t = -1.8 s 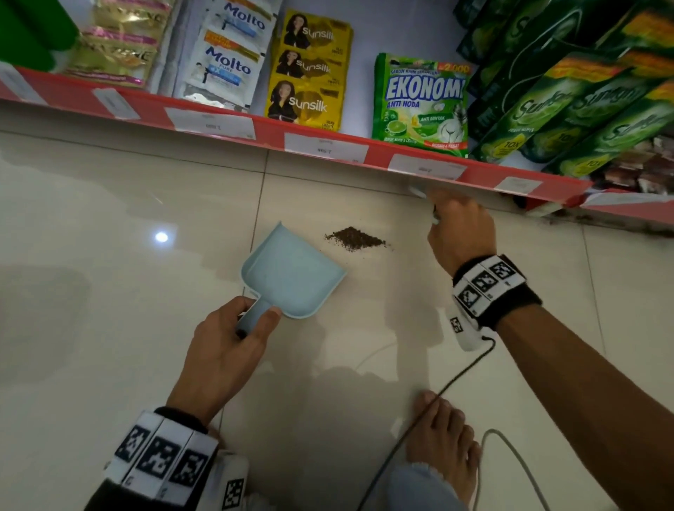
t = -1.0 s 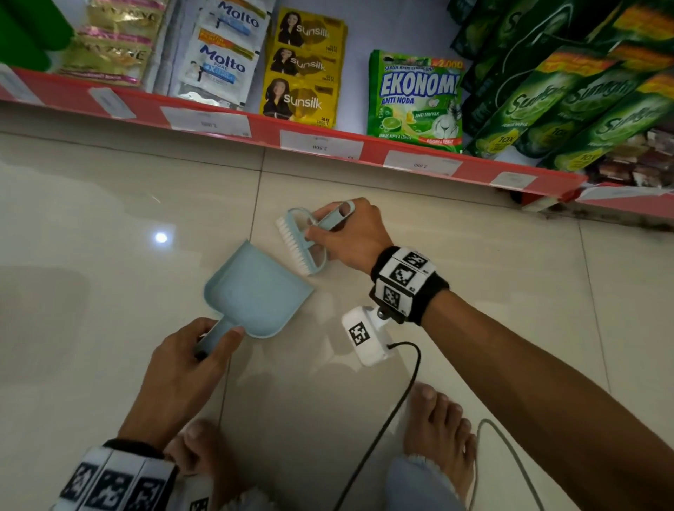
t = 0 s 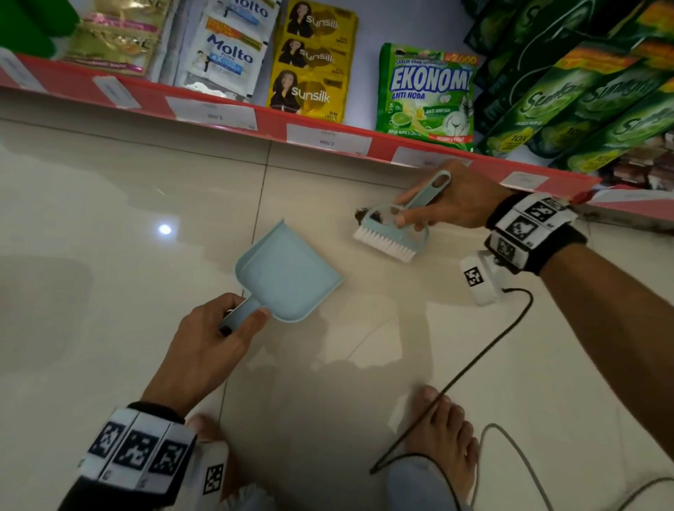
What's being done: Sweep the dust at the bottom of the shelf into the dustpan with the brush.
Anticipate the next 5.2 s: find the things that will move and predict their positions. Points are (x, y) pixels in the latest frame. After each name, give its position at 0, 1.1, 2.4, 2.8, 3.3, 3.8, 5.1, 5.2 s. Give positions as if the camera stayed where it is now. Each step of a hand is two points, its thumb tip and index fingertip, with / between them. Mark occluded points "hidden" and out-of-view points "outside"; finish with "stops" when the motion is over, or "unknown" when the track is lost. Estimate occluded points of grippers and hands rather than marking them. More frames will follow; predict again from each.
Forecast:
light blue dustpan: (286, 274) (312, 278) (355, 261) (357, 262) (356, 265) (352, 268) (347, 272) (346, 272)
light blue hand brush: (395, 229) (381, 201) (392, 210) (377, 238) (372, 238) (365, 242) (361, 248) (361, 248)
pile of brown dust: (366, 216) (383, 227) (384, 235) (373, 242) (370, 245) (362, 249) (360, 262) (363, 266)
left hand: (263, 306)/(251, 324) (290, 306)/(276, 324) (347, 280)/(330, 302) (348, 280)/(330, 304) (349, 283)/(339, 305) (345, 287)/(333, 309) (338, 289)/(331, 309) (335, 287)/(330, 310)
right hand: (398, 220)/(392, 209) (384, 211)/(376, 201) (405, 210)/(402, 209) (390, 230)/(386, 227) (385, 237)/(379, 236) (378, 249)/(371, 243) (376, 254)/(371, 249) (378, 251)/(373, 241)

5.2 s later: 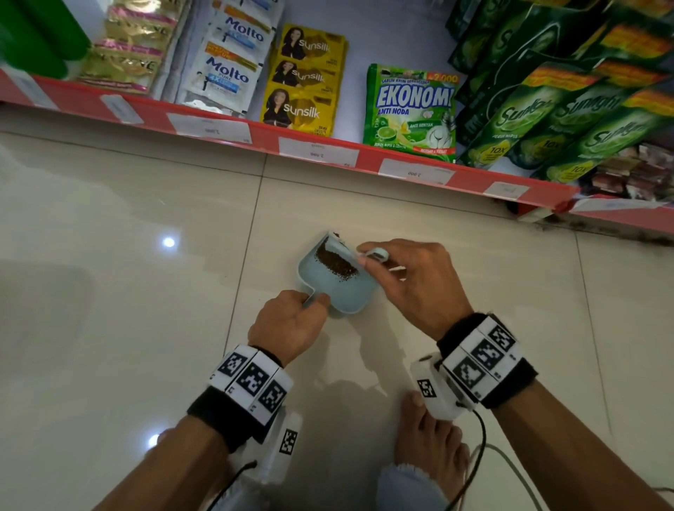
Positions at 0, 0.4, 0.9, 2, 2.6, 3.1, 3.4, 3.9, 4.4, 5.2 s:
light blue dustpan: (336, 277) (307, 288) (304, 292) (294, 299) (319, 294) (331, 288) (330, 289) (329, 291) (324, 294) (316, 299)
light blue hand brush: (348, 253) (362, 211) (371, 224) (352, 236) (368, 215) (362, 253) (368, 231) (362, 239) (351, 256) (342, 265)
pile of brown dust: (336, 262) (306, 273) (303, 277) (293, 284) (318, 280) (329, 273) (329, 274) (326, 276) (320, 278) (313, 283)
left hand: (325, 291)/(320, 314) (283, 309)/(283, 342) (279, 312)/(275, 345) (269, 319)/(266, 354) (301, 308)/(290, 341) (318, 302)/(304, 329) (319, 304)/(296, 335) (317, 305)/(293, 334) (312, 310)/(282, 332) (302, 312)/(276, 345)
right hand: (363, 255)/(360, 247) (376, 217)/(367, 207) (399, 229)/(390, 218) (381, 219)/(376, 218) (386, 218)/(377, 210) (374, 261)/(371, 259) (383, 230)/(383, 229) (373, 240)/(377, 242) (360, 258)/(364, 262) (349, 265)/(350, 267)

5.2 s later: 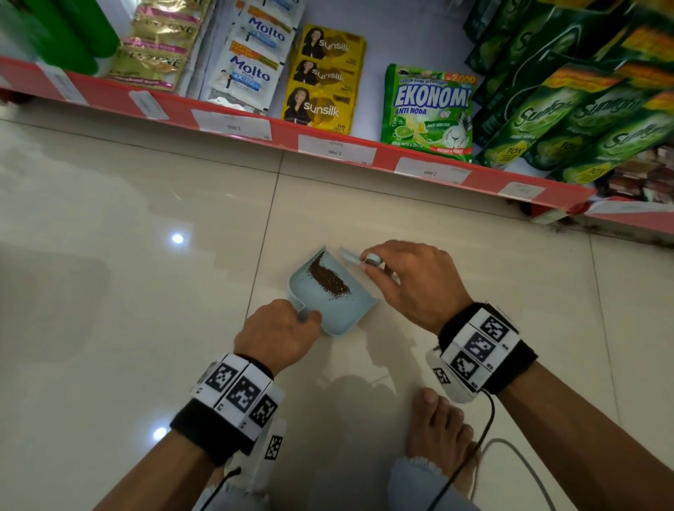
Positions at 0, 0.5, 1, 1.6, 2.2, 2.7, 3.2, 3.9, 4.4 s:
light blue dustpan: (331, 294) (327, 297) (326, 299) (323, 301) (357, 288) (498, 251) (599, 256) (664, 287) (634, 278)
light blue hand brush: (358, 260) (343, 272) (345, 273) (352, 254) (383, 258) (577, 229) outside outside outside
pile of brown dust: (329, 278) (324, 281) (321, 283) (320, 286) (356, 272) (503, 235) (605, 241) (667, 271) (636, 264)
left hand: (317, 306)/(291, 338) (313, 310)/(285, 332) (310, 313)/(281, 333) (309, 315)/(285, 341) (337, 305)/(311, 333) (477, 261)/(441, 284) (575, 263)/(545, 278) (641, 289)/(613, 299) (613, 289)/(605, 305)
right hand: (365, 260)/(366, 263) (350, 270)/(352, 273) (357, 260)/(357, 261) (363, 252)/(363, 253) (399, 257)/(392, 246) (612, 224)/(602, 219) outside outside outside

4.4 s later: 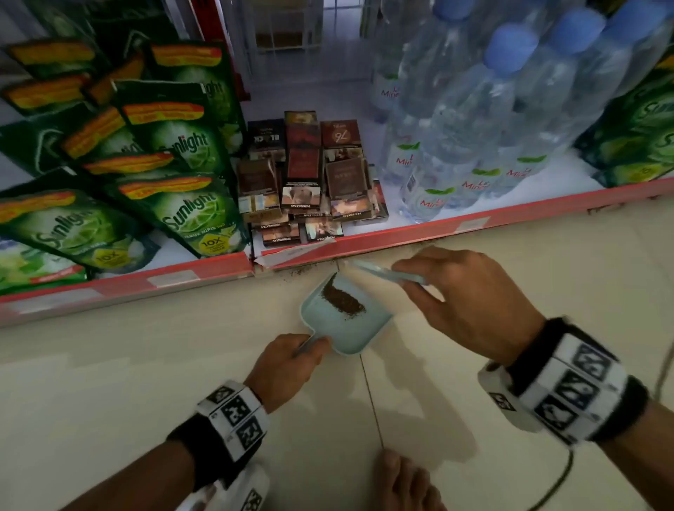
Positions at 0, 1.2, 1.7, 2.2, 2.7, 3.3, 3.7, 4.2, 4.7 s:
light blue dustpan: (343, 315) (298, 315) (295, 328) (285, 346) (267, 361) (267, 381) (287, 375) (254, 381) (217, 408)
light blue hand brush: (381, 272) (331, 264) (328, 268) (331, 277) (304, 283) (264, 310) (312, 286) (301, 295) (238, 327)
pile of brown dust: (342, 299) (296, 300) (291, 314) (277, 332) (258, 347) (257, 364) (277, 356) (242, 362) (199, 381)
left hand: (328, 335)/(309, 364) (292, 341)/(280, 371) (286, 357)/(278, 390) (277, 379)/(275, 418) (263, 395)/(264, 436) (260, 412)/(257, 458) (277, 411)/(276, 451) (243, 425)/(241, 467) (205, 462)/(197, 506)
right hand: (403, 282)/(390, 275) (331, 267)/(323, 253) (372, 280)/(349, 256) (376, 280)/(347, 269) (349, 294)/(315, 286) (305, 283)/(266, 297) (357, 281)/(330, 276) (347, 288)/(313, 281) (278, 310)/(246, 321)

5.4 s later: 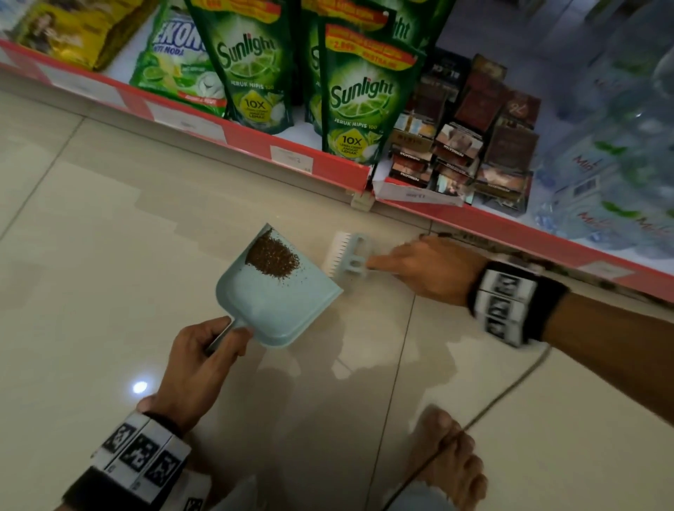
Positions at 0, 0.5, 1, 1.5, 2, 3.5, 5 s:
light blue dustpan: (276, 289) (292, 307) (318, 298) (356, 282) (356, 283) (316, 266) (354, 261)
light blue hand brush: (350, 256) (358, 269) (399, 227) (432, 246) (479, 275) (372, 250) (470, 259)
pile of brown dust: (273, 256) (294, 276) (323, 268) (361, 255) (361, 256) (320, 239) (360, 235)
left hand: (249, 332)/(230, 362) (261, 342)/(240, 373) (287, 326)/(267, 352) (327, 302)/(304, 327) (326, 304)/(301, 322) (290, 294)/(270, 322) (327, 289)/(301, 309)
right hand: (394, 266)/(359, 256) (405, 273)/(373, 264) (446, 243)/(418, 220) (483, 270)/(457, 247) (549, 297)/(508, 272) (382, 250)/(387, 247) (484, 252)/(497, 259)

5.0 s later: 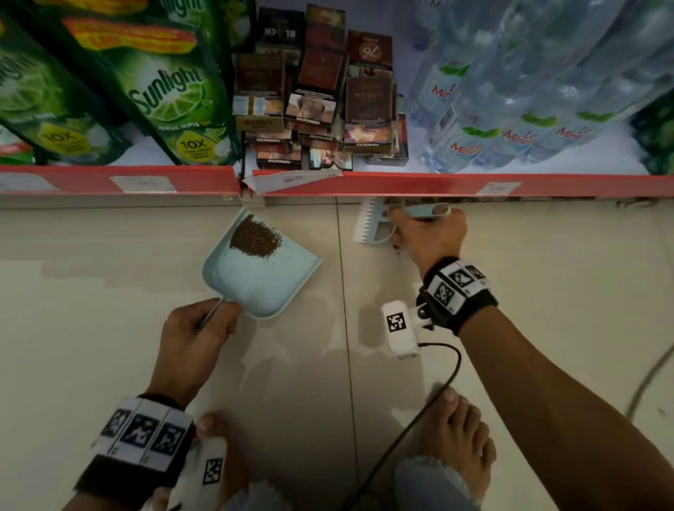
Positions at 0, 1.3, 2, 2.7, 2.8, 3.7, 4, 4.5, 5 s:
light blue dustpan: (259, 268) (336, 266) (343, 272) (338, 265) (339, 266) (406, 262) (426, 268) (468, 255) (585, 260)
light blue hand brush: (380, 219) (459, 225) (482, 221) (443, 219) (403, 211) (472, 235) (506, 227) (518, 242) outside
pile of brown dust: (255, 238) (337, 237) (346, 244) (339, 239) (340, 238) (411, 237) (434, 241) (479, 232) (604, 236)
left hand: (237, 309)/(221, 337) (315, 302)/(290, 328) (320, 305)/(297, 332) (316, 291)/(300, 319) (316, 291)/(298, 317) (387, 289)/(363, 315) (406, 291)/(378, 317) (440, 269)/(411, 289) (557, 269)/(513, 278)
right hand: (390, 208)/(404, 211) (468, 219)/(481, 226) (498, 211)/(506, 223) (462, 207)/(464, 217) (424, 200)/(429, 204) (493, 234)/(493, 231) (520, 225)/(523, 221) (534, 233)/(538, 236) outside

